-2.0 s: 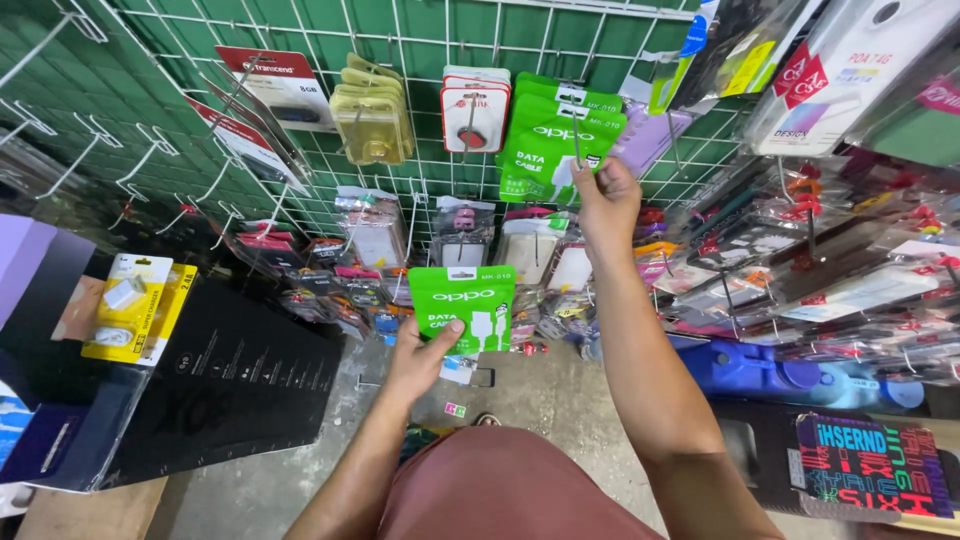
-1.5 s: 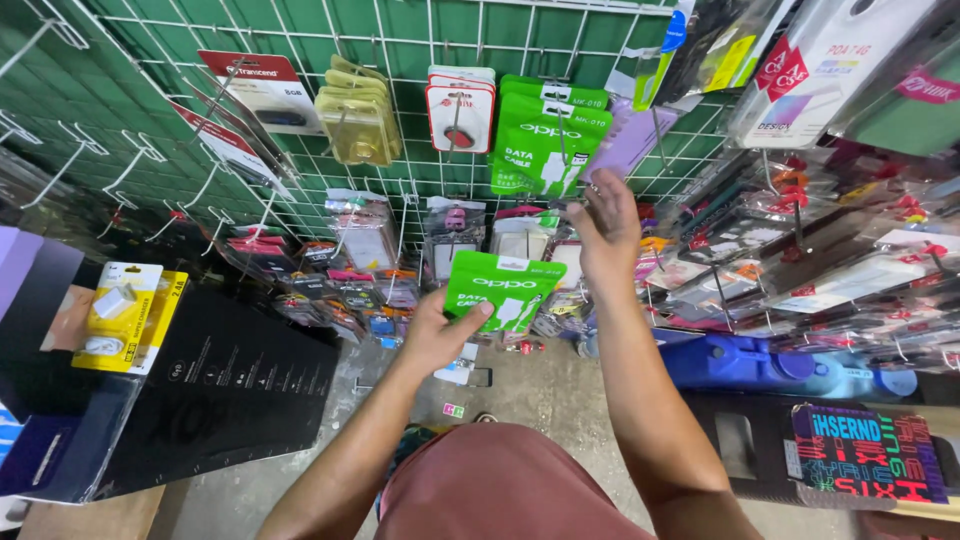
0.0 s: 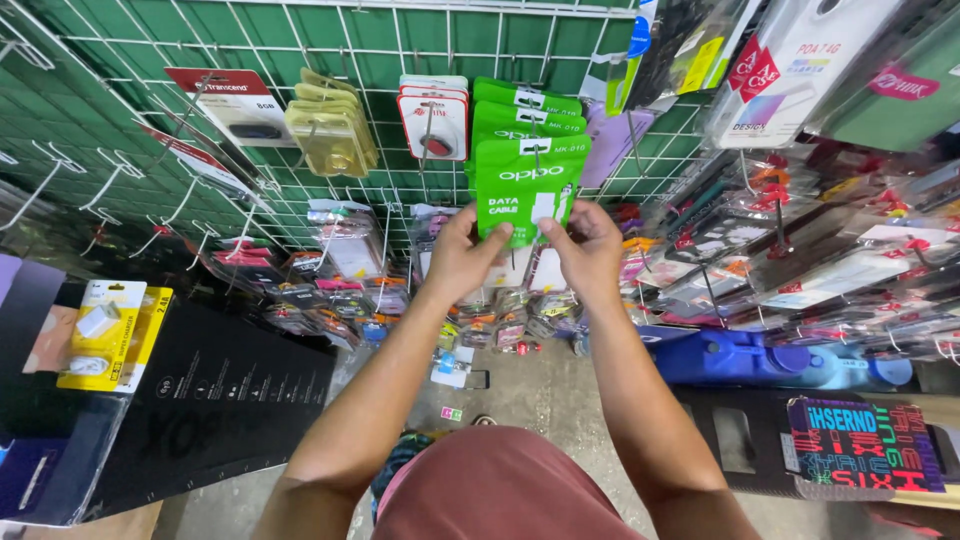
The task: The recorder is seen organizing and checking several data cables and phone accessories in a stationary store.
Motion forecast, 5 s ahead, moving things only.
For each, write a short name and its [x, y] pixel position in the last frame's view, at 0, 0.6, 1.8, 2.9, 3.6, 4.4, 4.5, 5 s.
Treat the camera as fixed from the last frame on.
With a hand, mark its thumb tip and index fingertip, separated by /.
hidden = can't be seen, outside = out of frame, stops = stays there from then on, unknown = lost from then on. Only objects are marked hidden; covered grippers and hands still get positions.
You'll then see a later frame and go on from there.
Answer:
green Oppo data cable pack: [528, 187] [528, 156] [499, 133] stops
left hand: [509, 226]/[509, 207] [504, 193]/[504, 178] [366, 361]/[369, 343] outside outside outside outside outside
right hand: [544, 221]/[555, 205] [541, 190]/[558, 181] [450, 340]/[441, 309] outside outside outside outside outside

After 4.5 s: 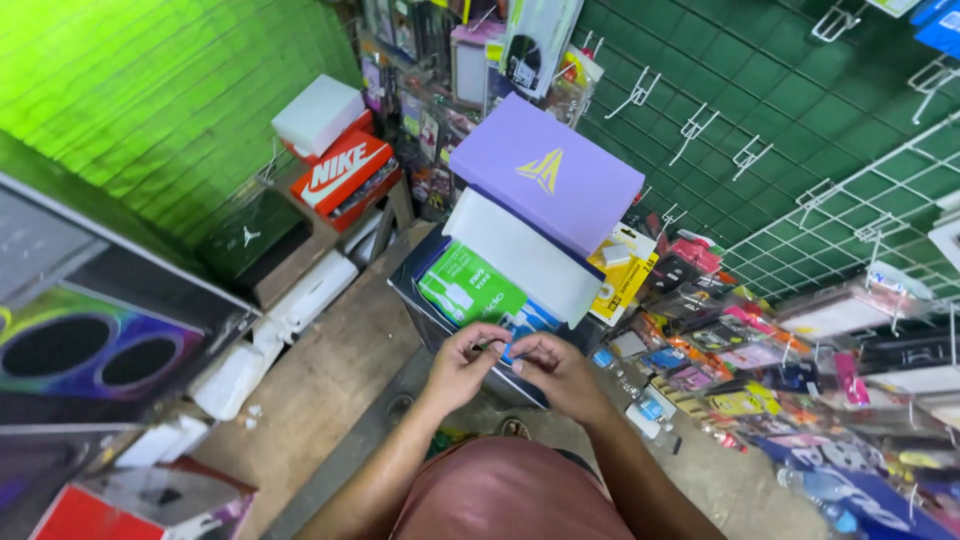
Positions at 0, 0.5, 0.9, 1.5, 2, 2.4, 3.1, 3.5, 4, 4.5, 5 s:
green Oppo data cable pack: [471, 287] [471, 287] [503, 292] [522, 293] [498, 303] [488, 287] [486, 287] [484, 283] [521, 287] [589, 398] outside
blue Vivo data cable pack: [530, 318] [530, 318] [530, 318] [530, 318] [530, 318] [522, 324] [524, 319] [570, 320] [576, 348] [656, 473] outside
left hand: [500, 347]/[507, 337] [471, 300]/[481, 296] [469, 299]/[483, 298] [470, 298]/[467, 226] [466, 296]/[456, 287] [452, 279]/[446, 283] [447, 281]/[442, 286] [441, 276]/[442, 279] [470, 296]/[480, 286] [597, 457]/[618, 432] outside
right hand: [516, 368]/[514, 353] [505, 332]/[526, 305] [511, 316]/[533, 302] [537, 323]/[550, 321] [542, 311]/[549, 303] [520, 345]/[540, 304] [521, 336]/[552, 292] [552, 337]/[575, 323] [561, 365]/[581, 346] [653, 498]/[671, 468] outside

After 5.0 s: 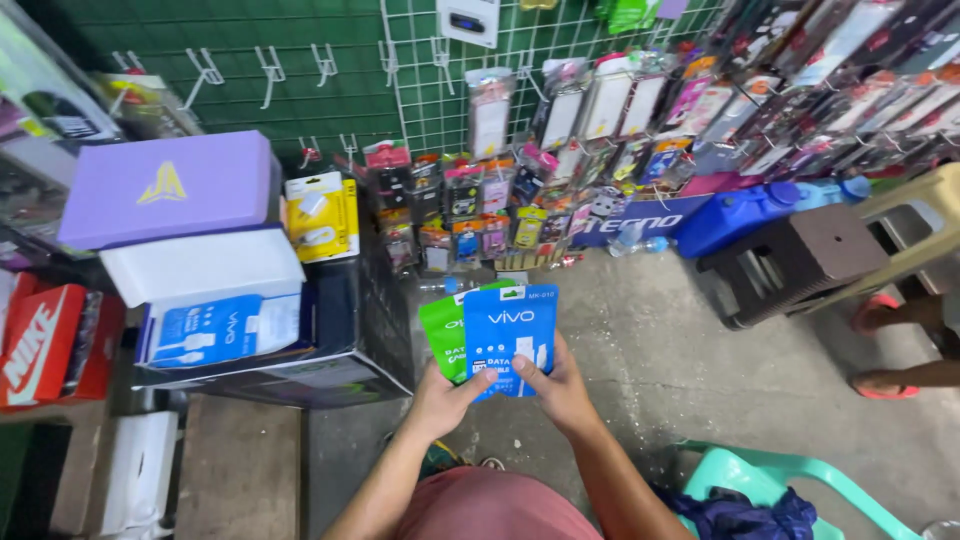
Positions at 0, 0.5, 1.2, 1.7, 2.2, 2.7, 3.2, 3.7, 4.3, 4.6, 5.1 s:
green Oppo data cable pack: [447, 334] [495, 294] [540, 225] [554, 183] [571, 184] [577, 170] [582, 141] [603, 98] [606, 61] [601, 41] [594, 34]
blue Vivo data cable pack: [509, 339] [629, 237] [704, 42] outside outside outside outside stops
left hand: [494, 373]/[497, 350] [538, 299]/[538, 295] [583, 170]/[585, 173] [619, 112]/[618, 117] [646, 103]/[643, 103] [655, 83]/[644, 78] [665, 52]/[659, 53] outside outside outside outside
right hand: [515, 358]/[522, 324] [596, 299]/[593, 285] [654, 164]/[654, 157] [721, 45]/[717, 35] outside outside outside outside outside outside outside

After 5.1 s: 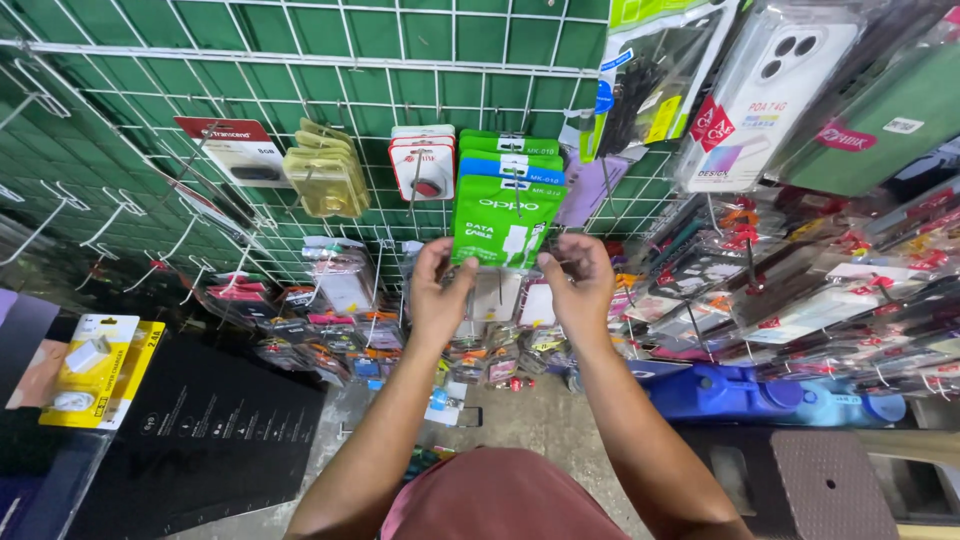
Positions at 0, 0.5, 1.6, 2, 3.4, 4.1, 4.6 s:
green Oppo data cable pack: [504, 222] [475, 218] stops
left hand: [474, 262]/[459, 244] [399, 355]/[396, 345] outside outside outside outside outside
right hand: [543, 257]/[561, 240] [477, 335]/[484, 323] outside outside outside outside outside

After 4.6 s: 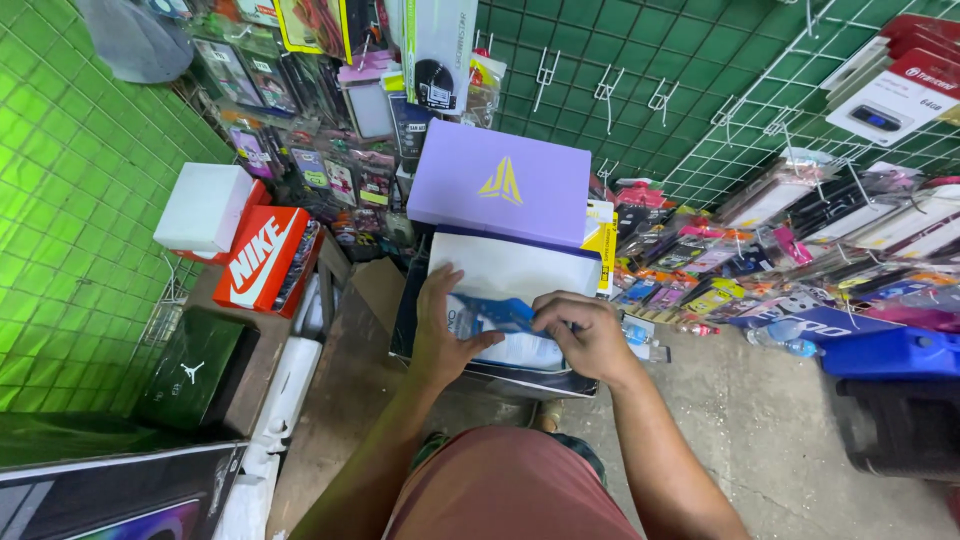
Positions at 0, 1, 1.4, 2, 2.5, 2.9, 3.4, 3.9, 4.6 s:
blue Vivo data cable pack: [495, 314] [468, 305] [471, 305] [455, 295] [451, 288] [522, 317] [696, 376] [840, 439] [956, 361]
blue Vivo data cable pack: [518, 348] [505, 344] [499, 344] [519, 339] [586, 325] [590, 351] [768, 416] outside outside
left hand: [509, 330]/[459, 274] [465, 313]/[462, 306] [465, 313]/[465, 304] [453, 314]/[452, 306] [450, 319]/[448, 299] [536, 357]/[528, 321] [778, 455]/[754, 404] [953, 529]/[926, 486] outside
right hand: [548, 325]/[539, 324] [524, 364]/[518, 308] [516, 364]/[508, 313] [515, 346]/[521, 316] [583, 324]/[593, 312] [592, 354]/[592, 347] [774, 449]/[790, 440] outside outside

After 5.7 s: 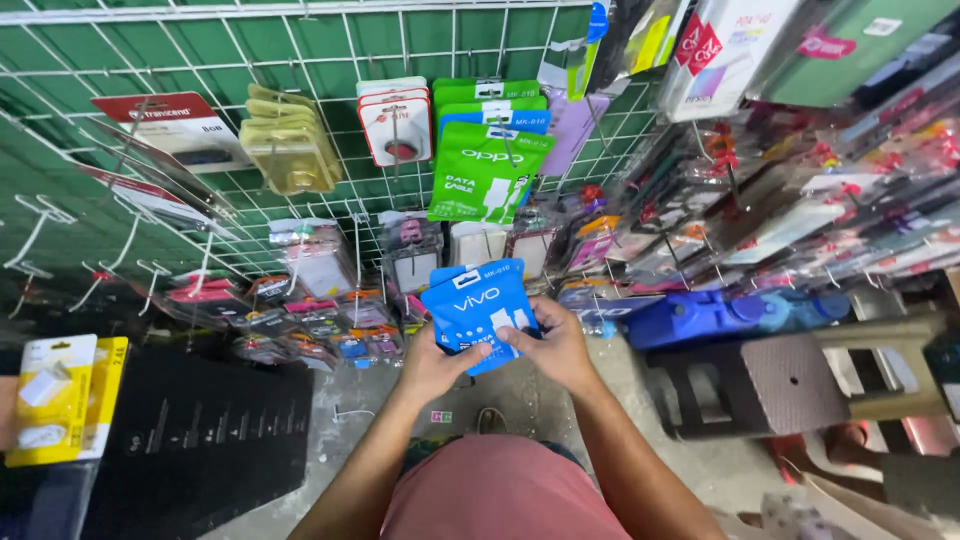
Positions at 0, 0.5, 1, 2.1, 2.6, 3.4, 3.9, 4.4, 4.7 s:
blue Vivo data cable pack: [450, 279] [463, 244] [459, 244] [492, 273] [511, 282] [524, 273] [525, 275] [516, 276] [504, 283]
blue Vivo data cable pack: [482, 314] [497, 272] [493, 268] [521, 298] [535, 305] [541, 310] [542, 311] [533, 310] [521, 316]
purple phone case in clear wrapper: [570, 126] [570, 126] [568, 121] [606, 193] [554, 255] [538, 256] [539, 257] [539, 247] [531, 243]
left hand: [486, 349]/[480, 326] [504, 302]/[492, 283] [501, 296]/[490, 276] [523, 324]/[511, 291] [533, 326]/[520, 282] [534, 341]/[526, 313] [534, 341]/[526, 307] [526, 340]/[518, 307] [518, 343]/[508, 322]
right hand: [502, 332]/[509, 315] [568, 231]/[573, 215] [567, 166]/[577, 131] [623, 210]/[635, 210] [581, 278]/[585, 262] [559, 280]/[563, 261] [555, 278]/[560, 255] [554, 263]/[556, 246] [546, 244]/[552, 231]

